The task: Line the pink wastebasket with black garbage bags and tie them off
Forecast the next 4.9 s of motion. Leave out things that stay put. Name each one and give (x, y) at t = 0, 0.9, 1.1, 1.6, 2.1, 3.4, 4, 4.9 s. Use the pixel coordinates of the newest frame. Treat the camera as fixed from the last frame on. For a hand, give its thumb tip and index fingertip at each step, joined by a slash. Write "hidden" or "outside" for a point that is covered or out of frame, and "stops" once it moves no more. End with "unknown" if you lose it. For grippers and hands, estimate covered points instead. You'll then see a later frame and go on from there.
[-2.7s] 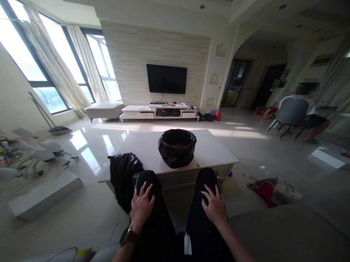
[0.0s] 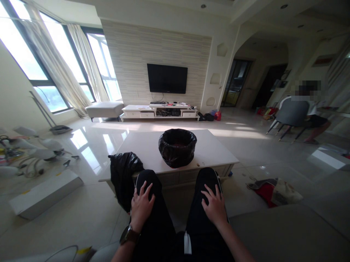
loose black garbage bag: (125, 176) (125, 176) (125, 176) (125, 176) (125, 176) (128, 172) (137, 169) (136, 170)
left hand: (152, 194)/(151, 184) (152, 194)/(151, 184) (152, 194)/(151, 184) (152, 194)/(151, 184) (152, 194)/(151, 184) (129, 190)/(128, 193) (129, 179)/(126, 179) (128, 190)/(126, 185)
right hand: (205, 200)/(201, 192) (205, 199)/(201, 192) (205, 200)/(201, 192) (205, 199)/(201, 192) (205, 199)/(201, 192) (205, 196)/(204, 194) (144, 191)/(142, 182) (154, 175)/(152, 176)

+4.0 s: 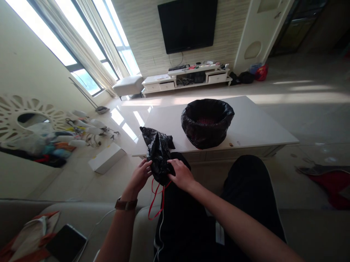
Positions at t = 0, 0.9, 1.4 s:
loose black garbage bag: (159, 153) (157, 156) (148, 161)
left hand: (153, 161)/(151, 161) (153, 174)/(151, 167) (142, 172)/(137, 164)
right hand: (169, 174)/(166, 165) (179, 161)/(176, 161) (178, 164)/(175, 162)

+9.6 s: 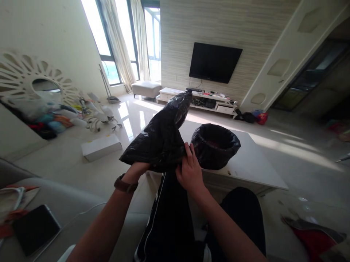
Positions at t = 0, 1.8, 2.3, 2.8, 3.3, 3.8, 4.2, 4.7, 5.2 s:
plastic bottle with green cap: hidden (261, 206) (219, 144) stops
right hand: (180, 164)/(179, 151) (256, 205)/(264, 193) (217, 146)/(222, 140) (224, 140)/(226, 135) (241, 212)/(243, 200) (238, 211)/(238, 197) (242, 214)/(239, 201) (243, 214)/(241, 202) unknown

